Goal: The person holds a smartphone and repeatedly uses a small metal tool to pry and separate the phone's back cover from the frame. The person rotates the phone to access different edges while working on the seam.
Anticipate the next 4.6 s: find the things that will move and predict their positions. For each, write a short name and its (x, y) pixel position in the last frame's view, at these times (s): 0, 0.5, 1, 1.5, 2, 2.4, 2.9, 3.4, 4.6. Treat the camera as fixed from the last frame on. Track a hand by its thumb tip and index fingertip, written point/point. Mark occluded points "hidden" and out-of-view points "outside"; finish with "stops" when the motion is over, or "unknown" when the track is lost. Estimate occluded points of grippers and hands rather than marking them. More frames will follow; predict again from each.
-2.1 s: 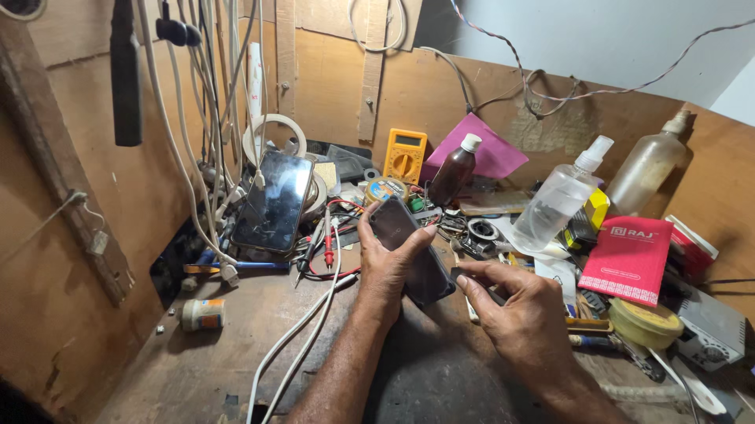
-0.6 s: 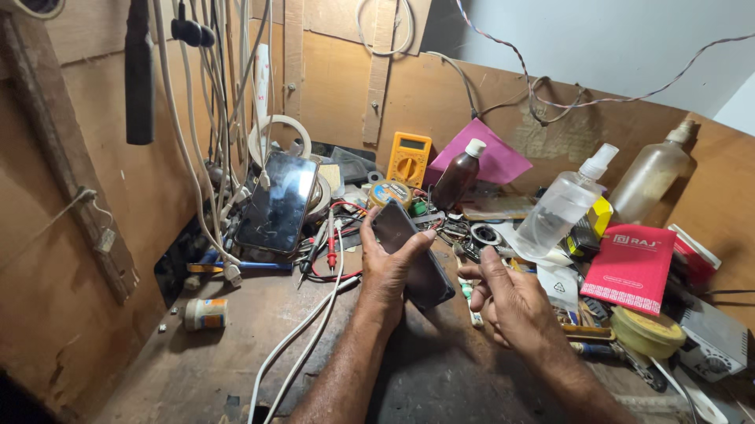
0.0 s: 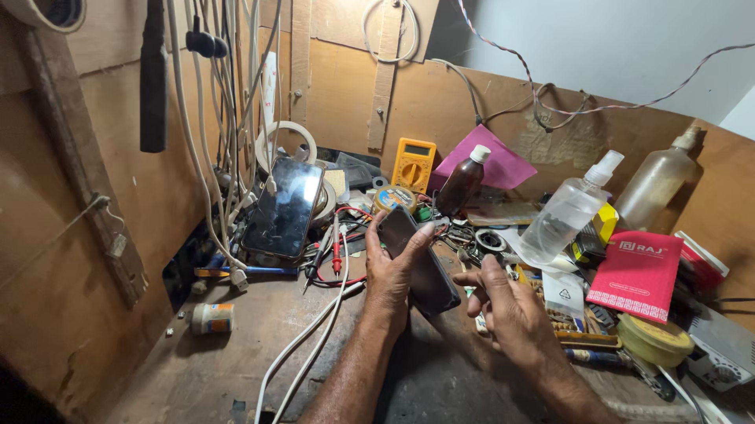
small flat metal pry tool: (465, 278) (466, 272) (490, 301) (469, 287) (464, 287) (460, 283) (457, 282) (455, 282) (459, 273)
left hand: (426, 231)/(386, 211) (424, 231)/(383, 217) (442, 240)/(380, 218) (454, 247)/(412, 217) (448, 245)/(404, 209) (444, 242)/(402, 208) (442, 243)/(397, 209) (441, 242)/(394, 209) (419, 231)/(397, 213)
right hand: (491, 260)/(458, 280) (465, 282)/(465, 253) (484, 275)/(476, 267) (472, 290)/(469, 286) (465, 294)/(463, 278) (461, 292)/(459, 275) (460, 287)/(459, 271) (458, 289)/(457, 274) (458, 276)/(460, 267)

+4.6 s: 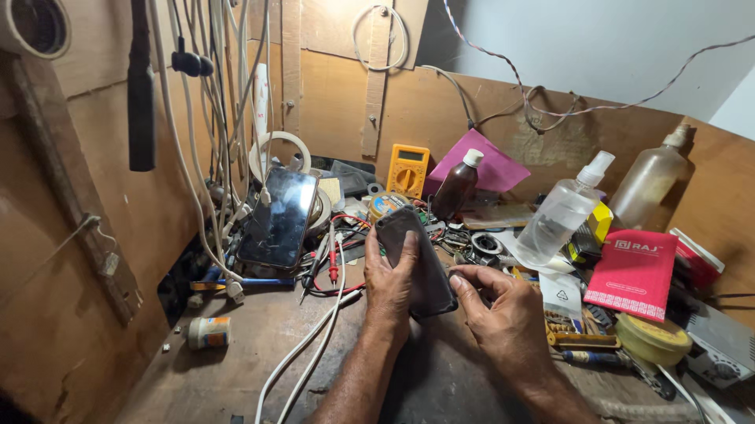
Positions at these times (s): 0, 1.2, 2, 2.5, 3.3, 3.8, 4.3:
dark smartphone with a dull finish: (419, 263) (414, 264) (413, 270) (417, 278) stops
small flat metal pry tool: (454, 276) (457, 282) (455, 277) (424, 261) (420, 262) (416, 261) (409, 252)
left hand: (413, 236)/(392, 218) (420, 243)/(408, 222) (395, 225)/(381, 218) (384, 224)/(387, 223) (376, 225)/(394, 225) (379, 228)/(392, 228) (382, 226)/(396, 227)
right hand: (453, 279)/(455, 270) (462, 290)/(453, 273) (463, 282)/(456, 284) (429, 264)/(422, 261) (424, 263)/(418, 263) (420, 263)/(415, 260) (414, 255)/(412, 251)

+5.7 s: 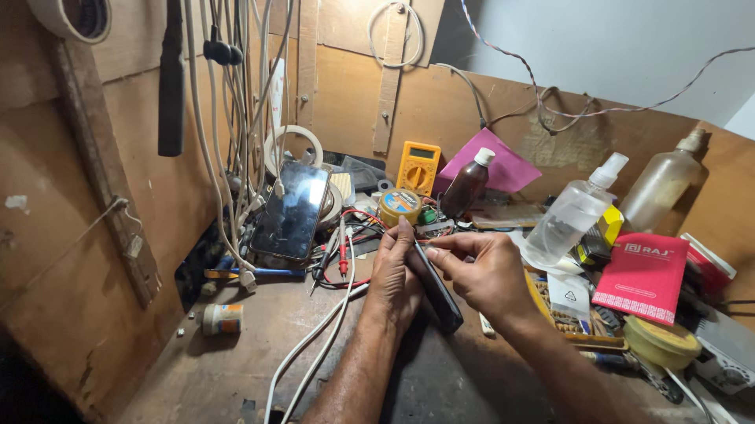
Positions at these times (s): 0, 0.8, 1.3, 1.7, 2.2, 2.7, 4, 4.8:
small flat metal pry tool: (427, 250) (438, 253) (449, 250) (438, 249) (435, 245) (427, 250) (433, 236) (430, 241)
left hand: (399, 220)/(409, 223) (418, 218)/(433, 224) (404, 213)/(414, 215) (402, 215)/(413, 221) (400, 215)/(413, 217) (397, 221)/(410, 222) (404, 218)/(418, 217) (406, 218)/(421, 224)
right hand: (431, 251)/(428, 247) (440, 250)/(438, 255) (456, 253)/(451, 250) (442, 250)/(438, 246) (439, 247)/(437, 238) (436, 249)/(428, 250) (436, 237)/(433, 230) (434, 242)/(430, 242)

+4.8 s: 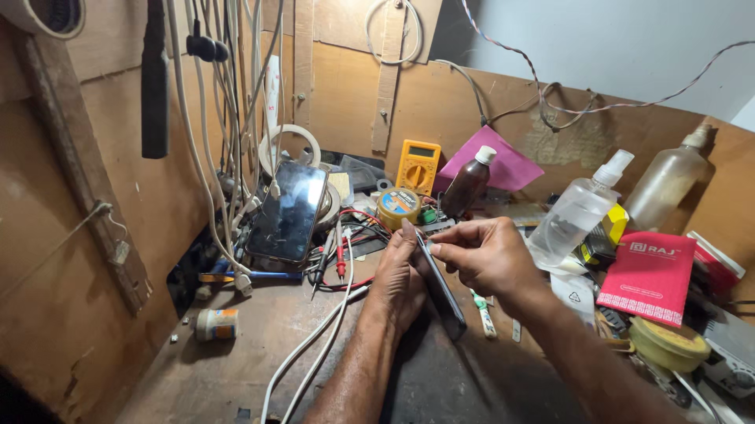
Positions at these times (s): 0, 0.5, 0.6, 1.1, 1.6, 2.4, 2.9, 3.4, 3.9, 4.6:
small flat metal pry tool: (429, 246) (434, 250) (435, 250) (433, 251) (440, 255) (447, 260) (439, 264) (441, 266) (439, 265) (442, 274)
right hand: (434, 247)/(430, 246) (435, 252)/(433, 243) (439, 254)/(434, 253) (435, 258)/(434, 242) (448, 256)/(442, 256) (450, 260)/(446, 259) (443, 268)/(437, 255) (450, 271)/(446, 272) (441, 273)/(440, 255) (448, 280)/(445, 271)

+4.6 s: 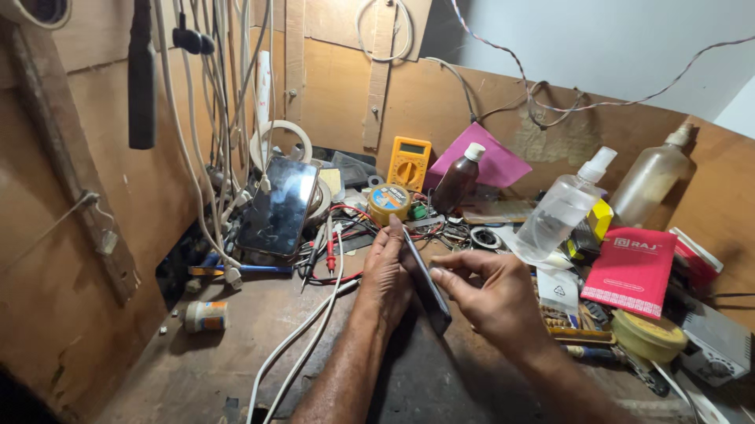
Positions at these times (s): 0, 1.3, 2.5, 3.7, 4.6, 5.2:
dark smartphone with a dull finish: (423, 281) (422, 280) (433, 274) (416, 262) stops
small flat metal pry tool: (431, 269) (436, 276) (453, 272) (442, 265) (437, 268) (431, 274)
left hand: (394, 215)/(403, 225) (386, 217)/(402, 224) (432, 237)/(433, 231) (404, 226)/(406, 223) stops
right hand: (437, 274)/(434, 266) (442, 283)/(438, 275) (456, 276)/(458, 266) (448, 272)/(442, 270) (440, 273)/(436, 270) (437, 275)/(431, 273)

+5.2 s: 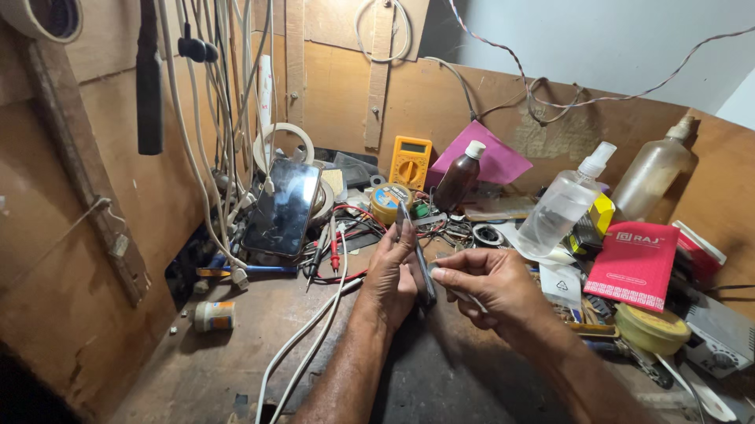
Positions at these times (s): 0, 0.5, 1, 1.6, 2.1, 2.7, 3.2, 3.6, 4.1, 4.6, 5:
dark smartphone with a dull finish: (419, 258) (418, 257) (409, 269) (410, 270) (419, 271) (426, 274) (426, 276) (426, 276) (428, 276) (431, 280) (432, 281)
small flat metal pry tool: (434, 270) (435, 268) (429, 278) (422, 274) (443, 275) (436, 245) (410, 237) (409, 238) (415, 240) (413, 232) (410, 227)
left hand: (407, 224)/(413, 221) (407, 227)/(402, 212) (371, 212)/(391, 219) (367, 214)/(389, 222) (369, 215)/(394, 210) (382, 219)/(403, 216) (384, 217)/(403, 221) (383, 215)/(399, 222) (386, 216)/(405, 213) (392, 215)/(412, 223) (393, 219)/(412, 220)
right hand: (440, 271)/(434, 269) (437, 275)/(438, 261) (435, 282)/(429, 277) (427, 279)/(425, 273) (449, 280)/(445, 278) (439, 250)/(437, 249) (414, 238)/(410, 235) (414, 241)/(409, 236) (418, 242)/(415, 235) (415, 233)/(412, 233) (413, 229)/(414, 229)

